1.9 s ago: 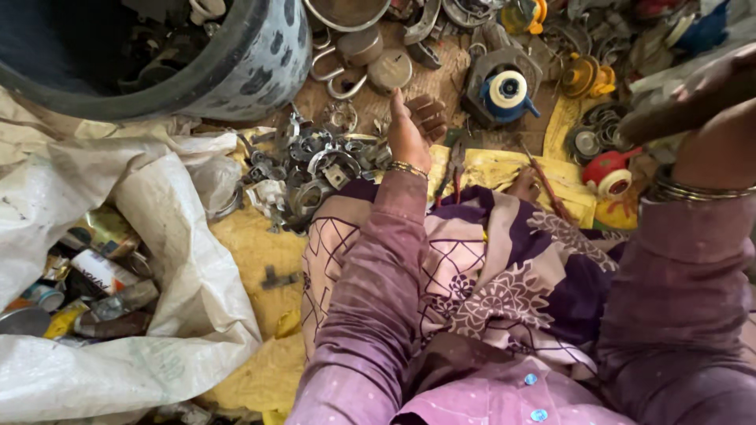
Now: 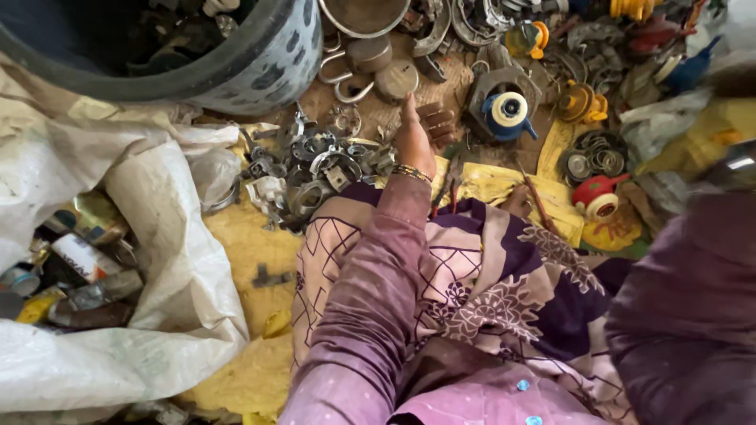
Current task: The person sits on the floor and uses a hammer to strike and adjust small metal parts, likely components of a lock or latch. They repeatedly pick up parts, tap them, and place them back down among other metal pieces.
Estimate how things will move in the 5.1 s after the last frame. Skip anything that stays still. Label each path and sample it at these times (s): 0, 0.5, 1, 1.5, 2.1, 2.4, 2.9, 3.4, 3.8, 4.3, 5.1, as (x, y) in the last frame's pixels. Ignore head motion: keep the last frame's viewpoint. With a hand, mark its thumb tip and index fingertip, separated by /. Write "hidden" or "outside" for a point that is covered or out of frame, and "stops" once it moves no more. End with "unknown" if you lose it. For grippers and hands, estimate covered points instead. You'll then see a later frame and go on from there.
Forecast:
wooden-handled hammer: (738, 80) (537, 95) (578, 73) (605, 150) (613, 92) (535, 96) (510, 219) (518, 232) stops
left hand: (406, 96)/(437, 105) (402, 96)/(433, 111) (404, 94)/(435, 105) (397, 96)/(430, 107) (405, 83)/(425, 84) (399, 88)/(429, 94) (411, 99)/(441, 110) (423, 99)/(451, 110) (433, 97)/(461, 109) (440, 88)/(467, 102) (405, 100)/(426, 113)
right hand: (746, 63)/(726, 75) (533, 90)/(530, 132) (666, 66)/(658, 99) (579, 78)/(563, 118) (585, 82)/(613, 94) (529, 84)/(533, 129) (524, 227)/(539, 214) (498, 107)/(524, 83) (491, 101)/(517, 71) (494, 100)/(516, 90) outside

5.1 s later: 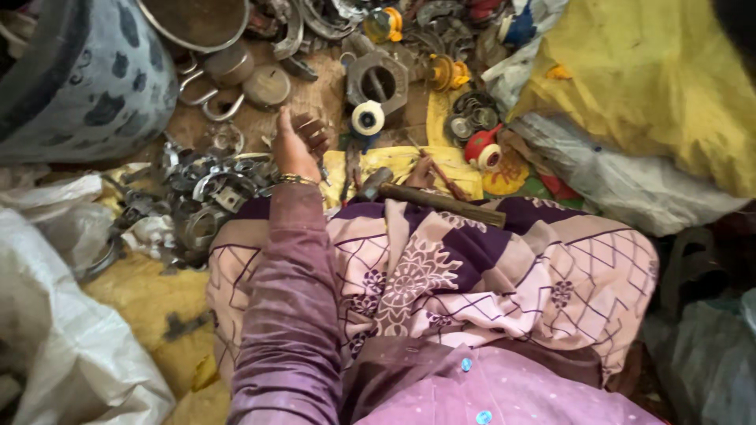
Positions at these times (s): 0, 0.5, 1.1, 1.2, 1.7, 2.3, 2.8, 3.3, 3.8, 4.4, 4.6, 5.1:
blue gas regulator with cream collar: (367, 122) (367, 122) (375, 96) (398, 82) (402, 117) (406, 128) (413, 131) (415, 126) (417, 128) (410, 131) (407, 132) (416, 128)
left hand: (282, 105)/(308, 114) (295, 102)/(322, 109) (306, 104)/(336, 113) (307, 106)/(334, 115) (409, 156)/(379, 97) (399, 146)/(384, 118) (401, 175)/(411, 154) (405, 174)/(407, 154) (412, 162)/(408, 152) (399, 146)/(396, 141) (392, 142)/(390, 139) (406, 167)/(402, 147)
right hand: (612, 138)/(646, 119) (436, 82)/(461, 22) (401, 122)/(416, 86) (436, 111)/(432, 94) (431, 132)/(398, 127) (412, 127)/(390, 132) (429, 134)/(403, 136) (417, 126)/(400, 132) (426, 132)/(403, 133) (407, 137)/(396, 156) (403, 142)/(388, 154) (423, 135)/(397, 153)

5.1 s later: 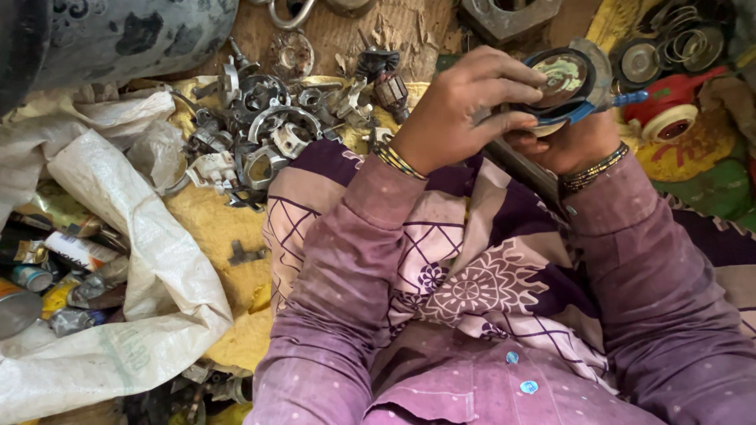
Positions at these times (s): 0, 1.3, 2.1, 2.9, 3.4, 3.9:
blue gas regulator with cream collar: (561, 92) (544, 98) (563, 116) (544, 122) (540, 128) (544, 118)
round metal diaphragm plate: (556, 80) (535, 91) (560, 136) (535, 141) (538, 143) (544, 132)
black rubber diaphragm: (556, 83) (535, 93) (560, 134) (535, 139) (538, 140) (544, 130)
left hand: (530, 125)/(533, 94) (504, 79)/(497, 80) (554, 134)/(530, 122) (542, 143)/(533, 114) (547, 129)/(528, 119) (556, 111)/(522, 113)
right hand: (582, 55)/(527, 81) (583, 47)/(556, 55) (569, 53)/(563, 69) (542, 63)/(537, 67) (516, 129)/(510, 83) (531, 95)/(532, 65)

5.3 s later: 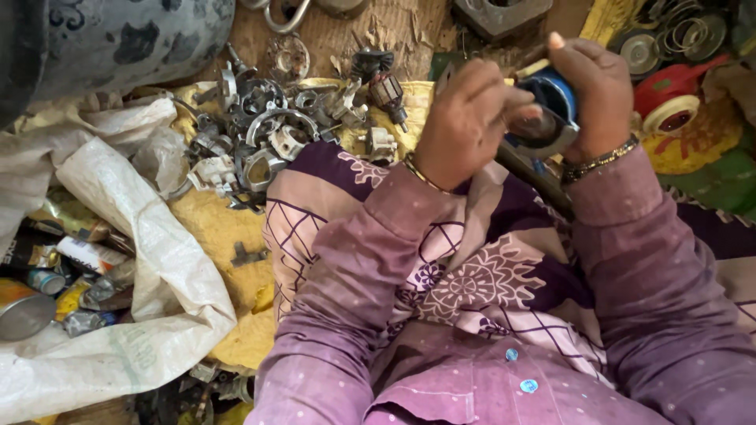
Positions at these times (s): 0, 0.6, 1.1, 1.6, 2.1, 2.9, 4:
blue gas regulator with cream collar: (545, 106) (565, 109) (565, 119) (585, 93) (579, 115) (462, 82) (466, 77)
black rubber diaphragm: (535, 123) (551, 133) (550, 142) (573, 151) (567, 177) (469, 133) (464, 133)
left hand: (530, 108)/(524, 94) (539, 148)/(540, 126) (518, 139)/(526, 130) (546, 148)/(545, 140) (532, 96)/(509, 52) (487, 68)/(468, 45) (480, 60)/(476, 35)
right hand: (555, 39)/(546, 57) (590, 60)/(576, 61) (571, 65)/(561, 74) (665, 24)/(634, 40) (631, 53)/(603, 57) (467, 114)/(481, 121) (462, 120)/(480, 121)

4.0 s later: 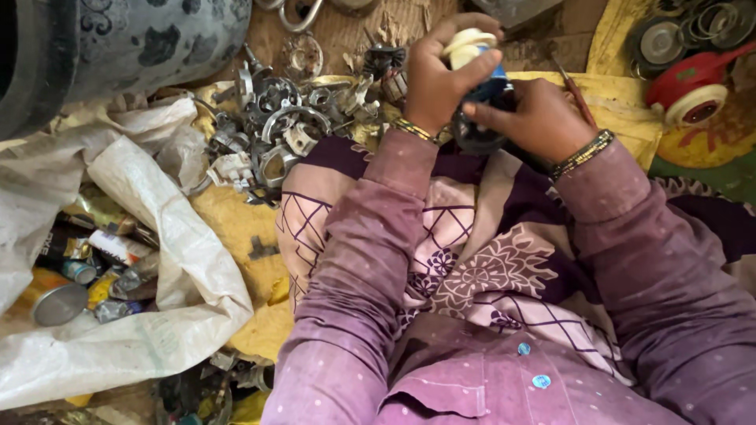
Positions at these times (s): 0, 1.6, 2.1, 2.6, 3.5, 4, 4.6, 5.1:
blue gas regulator with cream collar: (478, 71) (441, 61) (467, 68) (472, 48) (500, 44) (502, 40) (494, 41) outside
black rubber diaphragm: (477, 128) hidden (680, 169) stops
left hand: (492, 53)/(489, 28) (410, 22)/(417, 19) (438, 28)/(460, 18) (417, 29)/(448, 23) (462, 21)/(480, 8) (508, 57)/(498, 18) (490, 53)/(480, 13) (512, 23)/outside

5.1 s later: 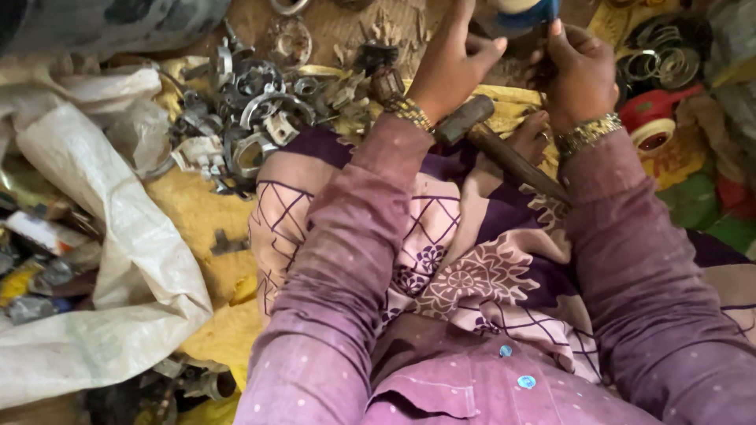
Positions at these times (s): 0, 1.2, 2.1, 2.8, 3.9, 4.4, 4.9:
wooden-handled hammer: (520, 165) (520, 165) (520, 165) (514, 151) (677, 27) (594, 39) outside
blue gas regulator with cream collar: (524, 9) outside outside hidden outside stops
left hand: (498, 40)/outside outside outside (457, 6)/(461, 12) outside outside outside
right hand: (544, 33)/(530, 49) outside/(508, 13) outside/(540, 11) (495, 129)/(523, 118) outside outside/(586, 51) outside

